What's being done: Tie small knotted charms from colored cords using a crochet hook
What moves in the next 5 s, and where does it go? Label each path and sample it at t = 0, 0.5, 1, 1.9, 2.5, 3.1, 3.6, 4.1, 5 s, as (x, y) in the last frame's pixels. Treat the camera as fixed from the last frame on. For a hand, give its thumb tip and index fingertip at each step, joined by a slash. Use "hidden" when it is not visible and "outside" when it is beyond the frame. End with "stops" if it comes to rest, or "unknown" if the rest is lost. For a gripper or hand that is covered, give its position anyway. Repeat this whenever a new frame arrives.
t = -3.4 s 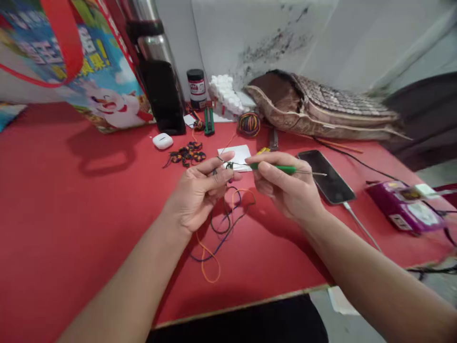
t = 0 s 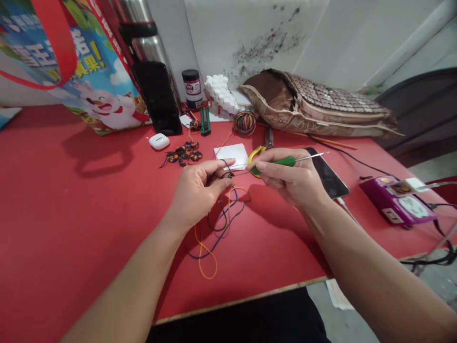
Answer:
green-handled crochet hook: (278, 163) (273, 167) (258, 187) (276, 174) (279, 168) (267, 166) (270, 165) (267, 169) (266, 169)
multicolored cord with small knotted charm: (230, 175) (227, 172) (224, 166) (227, 174) (228, 179) (231, 170) (234, 173) (232, 169) (229, 168)
left hand: (236, 181)/(241, 163) (235, 179)/(235, 160) (231, 172)/(228, 159) (234, 179)/(238, 169) (235, 181)/(240, 172) (247, 177)/(241, 165) (242, 164)/(233, 171) (245, 175)/(235, 167) (236, 168)/(233, 162)
right hand: (255, 164)/(251, 168) (248, 166)/(245, 169) (237, 183)/(225, 174) (250, 172)/(242, 178) (253, 170)/(250, 172) (250, 159)/(241, 162) (249, 162)/(244, 164) (245, 164)/(238, 163) (244, 163)/(238, 163)

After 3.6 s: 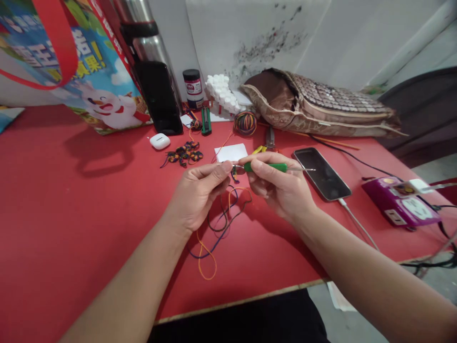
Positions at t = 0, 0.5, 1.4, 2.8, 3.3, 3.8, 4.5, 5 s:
green-handled crochet hook: (271, 166) (268, 169) (266, 170) (267, 167) (273, 167) (280, 165) (273, 165) (274, 165)
multicolored cord with small knotted charm: (234, 173) (232, 169) (230, 168) (223, 166) (219, 166) (221, 179) (235, 176) (234, 176)
left hand: (242, 164)/(234, 171) (245, 175)/(235, 167) (236, 168)/(234, 162) (229, 167)/(225, 159) (224, 171)/(223, 159) (227, 185)/(232, 168) (243, 184)/(243, 166) (238, 180)/(240, 169)
right hand: (249, 162)/(244, 164) (245, 164)/(239, 164) (245, 163)/(238, 163) (246, 162)/(240, 161) (250, 162)/(244, 162) (259, 163)/(252, 170) (251, 161)/(245, 165) (254, 159)/(247, 164)

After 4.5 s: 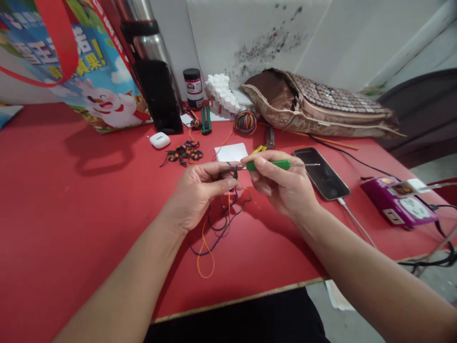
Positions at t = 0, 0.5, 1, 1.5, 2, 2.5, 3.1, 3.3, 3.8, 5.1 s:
green-handled crochet hook: (273, 164) (274, 163) (275, 162) (276, 162) (277, 162) (283, 163) (286, 163) (285, 164) (272, 180) (273, 177)
multicolored cord with small knotted charm: (235, 174) (234, 175) (230, 174) (231, 175) (233, 172) (238, 185) (235, 179) (235, 178) (226, 165) (226, 165)
left hand: (243, 183)/(243, 165) (238, 179)/(240, 167) (245, 184)/(247, 168) (239, 174)/(248, 172) (246, 180)/(249, 172) (248, 192)/(260, 177) (244, 185)/(253, 173) (244, 182)/(249, 169) (239, 165)/(237, 157) (227, 165)/(242, 162)
right hand: (251, 159)/(245, 164) (254, 158)/(247, 163) (255, 158)/(250, 161) (255, 157)/(249, 162) (258, 158)/(251, 162) (261, 166)/(257, 174) (259, 164)/(256, 169) (257, 164)/(256, 170) (242, 178)/(231, 176) (246, 172)/(237, 175)

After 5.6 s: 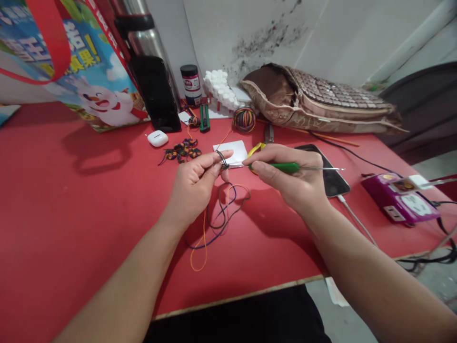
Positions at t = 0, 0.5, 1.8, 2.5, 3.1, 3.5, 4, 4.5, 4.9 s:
green-handled crochet hook: (280, 167) (279, 161) (286, 169) (287, 174) (280, 172) (279, 171) (278, 170) (282, 169) (276, 167)
multicolored cord with small knotted charm: (224, 166) (225, 164) (230, 171) (231, 178) (238, 184) (237, 180) (237, 179) (238, 180) (234, 173)
left hand: (223, 163)/(237, 164) (228, 162)/(239, 152) (237, 170)/(246, 162) (237, 163)/(246, 168) (246, 189)/(254, 178) (240, 185)/(255, 173) (240, 182)/(253, 166) (238, 183)/(251, 173) (244, 177)/(251, 164)
right hand: (250, 164)/(245, 169) (255, 158)/(250, 160) (261, 158)/(250, 174) (265, 158)/(247, 182) (274, 150)/(255, 181) (269, 149)/(255, 181) (273, 146)/(255, 177) (272, 143)/(260, 178) (289, 132)/(253, 172)

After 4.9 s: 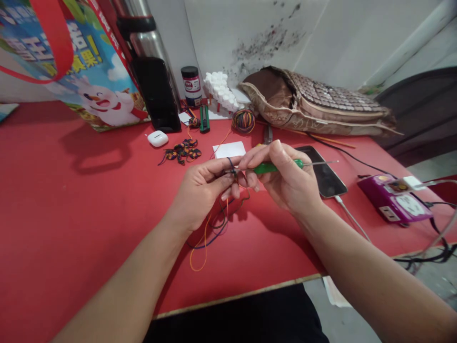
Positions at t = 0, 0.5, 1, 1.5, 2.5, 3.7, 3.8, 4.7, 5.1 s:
green-handled crochet hook: (276, 167) (278, 175) (277, 171) (271, 173) (270, 170) (262, 184) (260, 185) (272, 169) (278, 167)
multicolored cord with small knotted charm: (234, 173) (230, 164) (228, 166) (226, 168) (228, 170) (228, 164) (228, 165) (224, 166) (223, 169)
left hand: (244, 177)/(251, 165) (239, 163)/(242, 158) (238, 165)/(235, 148) (232, 167)/(233, 163) (237, 172)/(237, 156) (244, 170)/(237, 154) (243, 169)/(236, 153) (233, 168)/(234, 152) (233, 174)/(236, 158)
right hand: (288, 133)/(253, 172) (247, 168)/(239, 167) (250, 163)/(241, 162) (246, 166)/(237, 166) (247, 163)/(241, 165) (237, 172)/(229, 169) (234, 176)/(226, 170) (246, 163)/(239, 163) (251, 163)/(243, 163)

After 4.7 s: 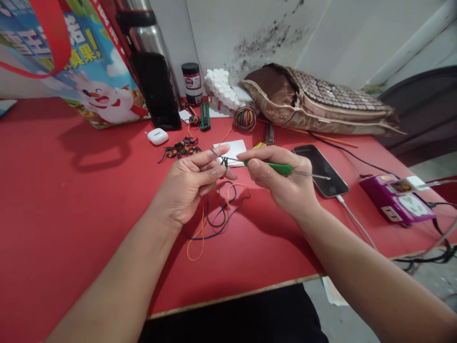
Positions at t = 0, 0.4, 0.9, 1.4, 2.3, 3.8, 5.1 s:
green-handled crochet hook: (274, 168) (280, 166) (291, 164) (277, 162) (282, 163) (271, 181) (273, 165)
multicolored cord with small knotted charm: (225, 164) (224, 167) (225, 189) (233, 171) (238, 184) (225, 165) (234, 165)
left hand: (234, 166)/(235, 150) (234, 172)/(237, 156) (233, 195)/(242, 182) (243, 178)/(246, 162) (247, 191)/(251, 185) (231, 168)/(234, 171) (242, 171)/(241, 168)
right hand: (247, 161)/(240, 161) (252, 161)/(244, 161) (268, 163)/(260, 173) (253, 155)/(246, 161) (257, 164)/(252, 175) (241, 172)/(233, 178) (250, 153)/(244, 160)

